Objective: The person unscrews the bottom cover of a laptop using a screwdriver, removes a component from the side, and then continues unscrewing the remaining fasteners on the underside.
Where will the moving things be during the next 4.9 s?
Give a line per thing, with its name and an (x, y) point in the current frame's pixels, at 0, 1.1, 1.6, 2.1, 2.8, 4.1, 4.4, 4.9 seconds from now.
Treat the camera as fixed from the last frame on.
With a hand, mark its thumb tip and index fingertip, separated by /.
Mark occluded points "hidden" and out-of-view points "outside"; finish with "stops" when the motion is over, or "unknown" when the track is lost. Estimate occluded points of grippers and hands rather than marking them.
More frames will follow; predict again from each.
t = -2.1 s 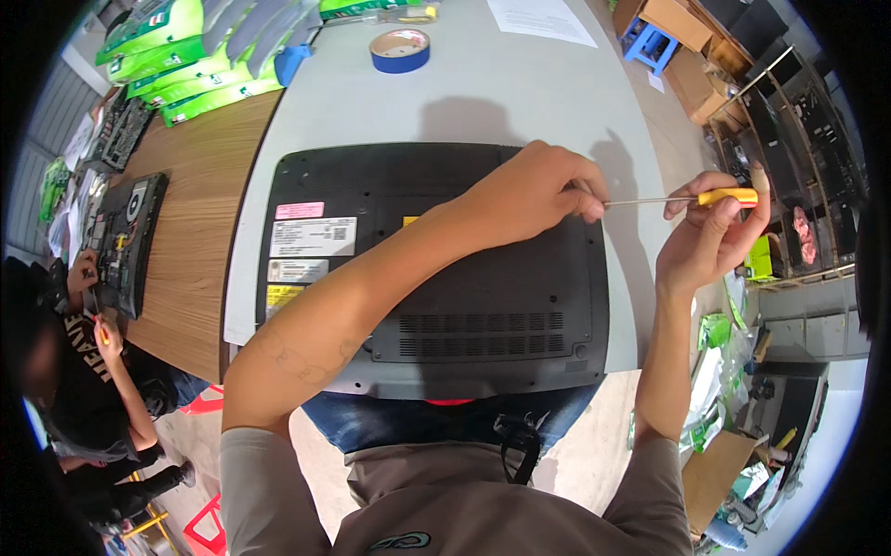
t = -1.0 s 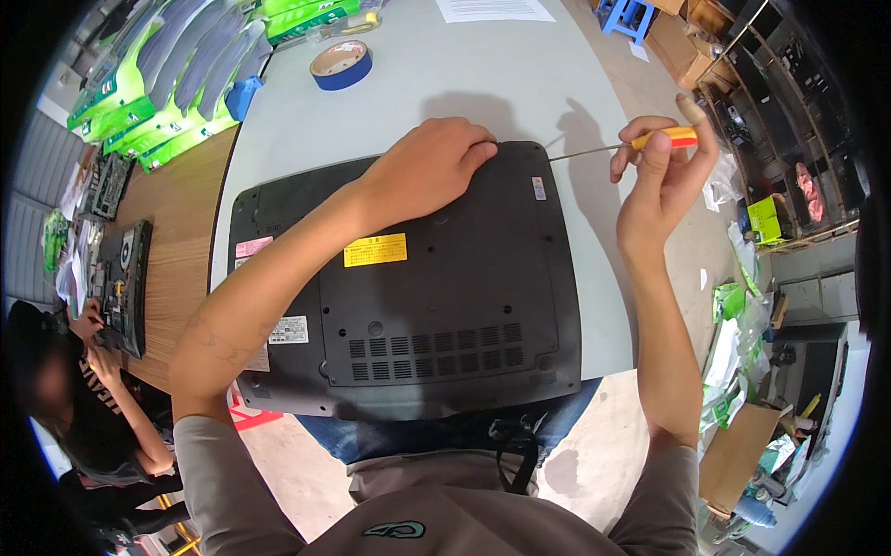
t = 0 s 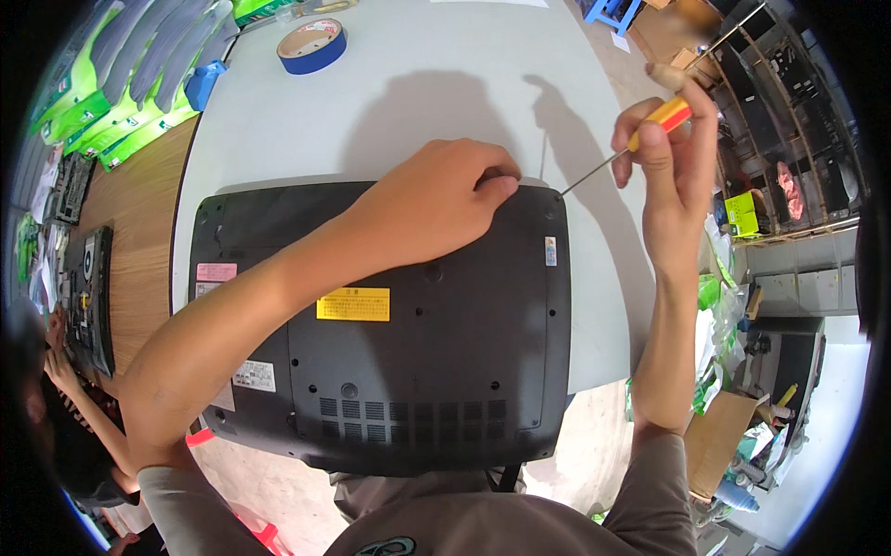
yellow and red screwdriver: (639, 139) (624, 146) (621, 149) (624, 141) (627, 137) (631, 128) (625, 129) (648, 133)
left hand: (510, 184)/(507, 185) (581, 194)/(575, 188) (587, 192)/(572, 180) (589, 199)/(586, 185) (588, 194)/(582, 183) (581, 196)/(575, 180) (586, 191)/(584, 185) (583, 197)/(577, 188)
right hand: (644, 122)/(646, 72) (646, 120)/(632, 76) (643, 132)/(636, 77) (634, 126)/(638, 66) (629, 128)/(638, 67) (625, 125)/(647, 55) (629, 125)/(636, 58) (616, 121)/(639, 56)

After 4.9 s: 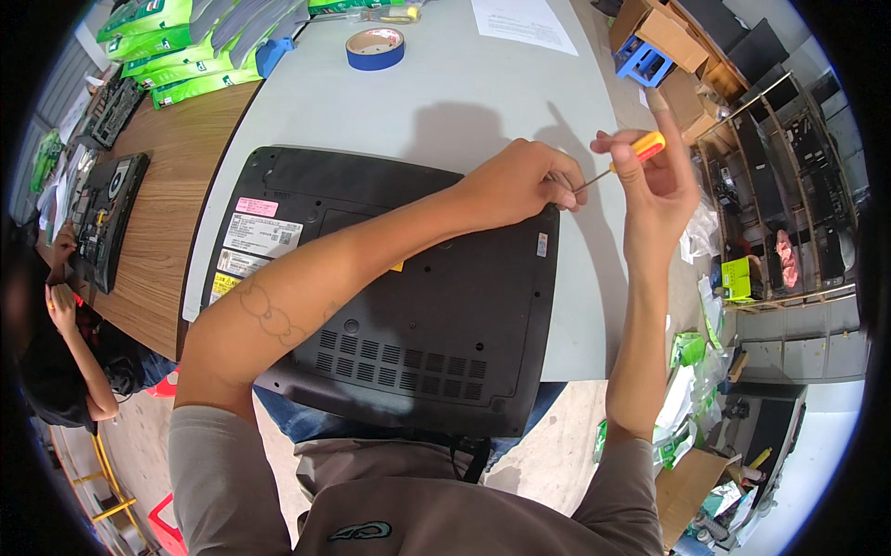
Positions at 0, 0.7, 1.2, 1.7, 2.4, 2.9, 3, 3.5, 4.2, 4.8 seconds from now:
yellow and red screwdriver: (631, 157) (622, 150) (623, 150) (617, 146) (616, 146) (660, 152) (662, 152) (640, 158) (565, 173) (435, 247)
left hand: (576, 209)/(573, 201) (572, 201)/(571, 196) (570, 201)/(570, 198) (572, 199)/(571, 194) (579, 197)/(574, 190) (571, 179)/(572, 186) (568, 171)/(568, 175) (400, 40)/(386, 40) (362, 184)/(368, 175) (356, 188)/(362, 177)
right hand: (606, 144)/(631, 98) (619, 147)/(635, 102) (613, 144)/(634, 101) (604, 146)/(634, 103) (618, 144)/(637, 109) (690, 146)/(700, 129) (695, 147)/(703, 134) (666, 144)/(674, 128) (593, 148)/(597, 102) (443, 278)/(445, 220)

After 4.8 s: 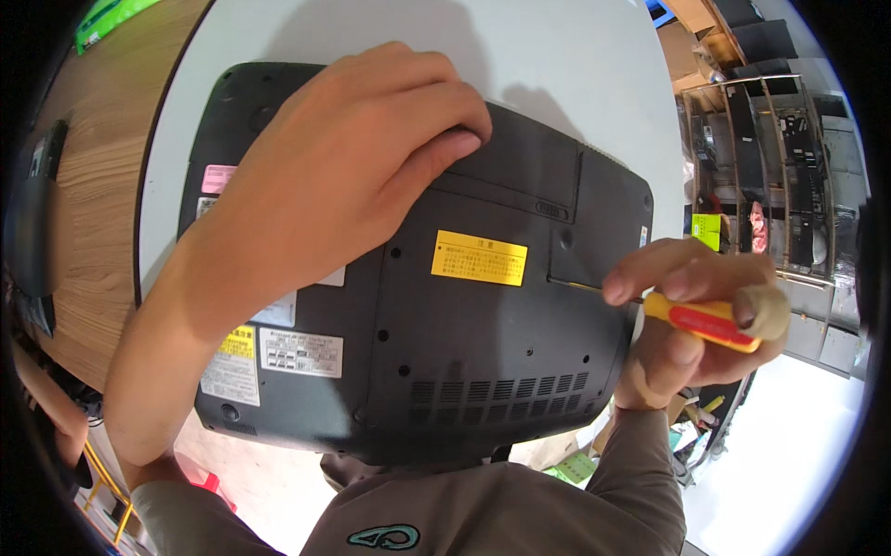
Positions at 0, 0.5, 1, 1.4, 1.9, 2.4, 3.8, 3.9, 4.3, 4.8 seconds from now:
yellow and red screwdriver: (661, 309) (651, 299) (658, 298) (709, 320) (699, 329) (682, 320) (698, 224) (700, 224) (701, 238) (704, 239)
left hand: (446, 141)/(462, 125) (469, 144)/(472, 130) (466, 140)/(468, 123) (445, 146)/(461, 130) (413, 159)/(440, 137) (399, 86)/(418, 79) outside/(353, 24) outside/(352, 26) outside/(345, 20) (296, 0)/(307, 20)
right hand: (653, 340)/(718, 306) (660, 395)/(719, 313) (664, 360)/(744, 313) (749, 388)/(796, 369) (727, 392)/(786, 369) (733, 380)/(725, 330) (729, 189)/(711, 173) (725, 191)/(710, 164) (736, 215)/(739, 171) (736, 231)/(749, 186)

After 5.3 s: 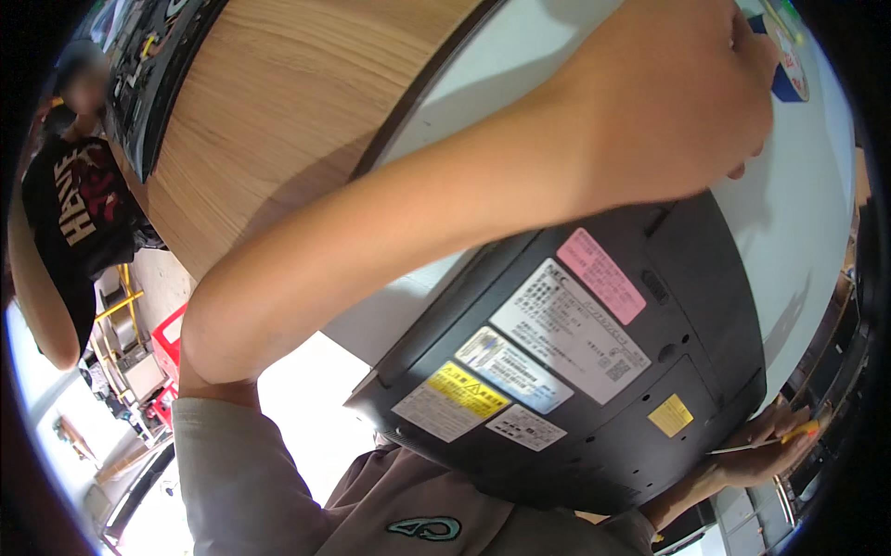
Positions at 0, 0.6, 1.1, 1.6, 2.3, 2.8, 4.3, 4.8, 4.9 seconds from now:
yellow and red screwdriver: (782, 438) (806, 392) (785, 467) (774, 430) (773, 467) (779, 444) (773, 432) stops
left hand: (762, 68)/(753, 87) (752, 47)/(752, 81) (759, 42)/(749, 83) (624, 82)/(635, 52) (440, 328)/(487, 267) (444, 329)/(462, 279) (472, 310)/(483, 258) (480, 328)/(474, 278) (477, 327)/(473, 275)
right hand: (800, 441)/(806, 414) (829, 394)/(844, 357) unknown

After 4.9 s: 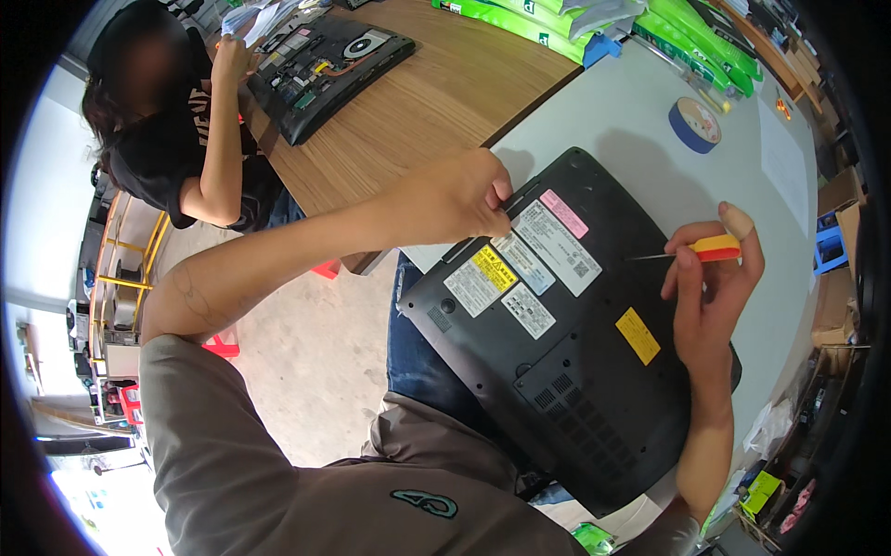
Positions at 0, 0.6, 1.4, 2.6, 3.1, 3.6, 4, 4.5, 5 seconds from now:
yellow and red screwdriver: (693, 252) (693, 248) (695, 243) (681, 245) (680, 219) (692, 224) (684, 192) (667, 214) (671, 217)
silver optical drive: hidden (478, 208) (465, 194) (591, 108) stops
left hand: (499, 226)/(498, 213) (466, 181)/(476, 180) (457, 158)/(449, 151) (580, 129)/(592, 124) (633, 250)/(642, 249) (638, 260)/(645, 245) (626, 261)/(643, 241) (625, 244)/(642, 255) (623, 246)/(637, 258)
right hand: (683, 250)/(717, 196) (683, 248)/(715, 198) (686, 243)/(721, 193) (667, 252)/(700, 199) (663, 236)/(687, 171) (658, 224)/(661, 168) (651, 230)/(655, 180) (643, 224)/(662, 177) (654, 224)/(663, 170)

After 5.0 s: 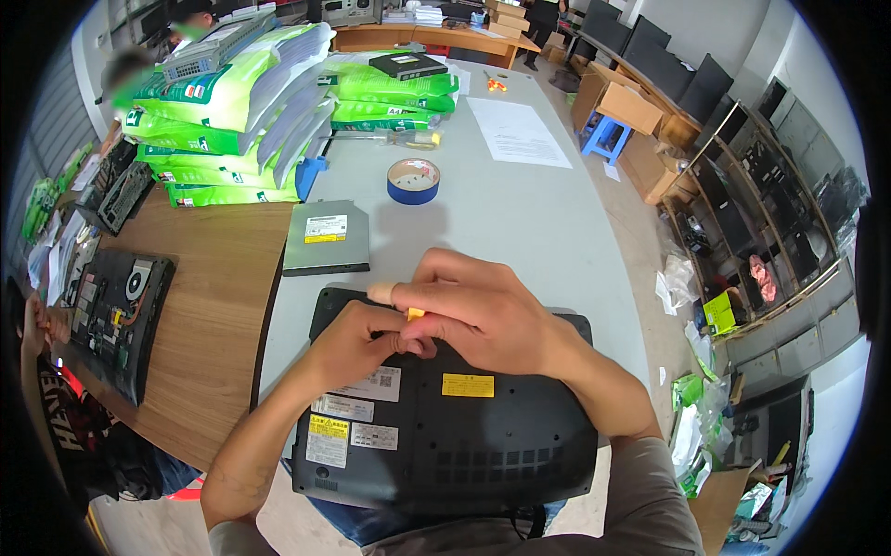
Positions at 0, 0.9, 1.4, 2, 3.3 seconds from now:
left hand: (413, 339)/(430, 337) (407, 330)/(417, 329) (417, 332)/(418, 316) (416, 336)/(421, 323) (426, 337)/(436, 303)

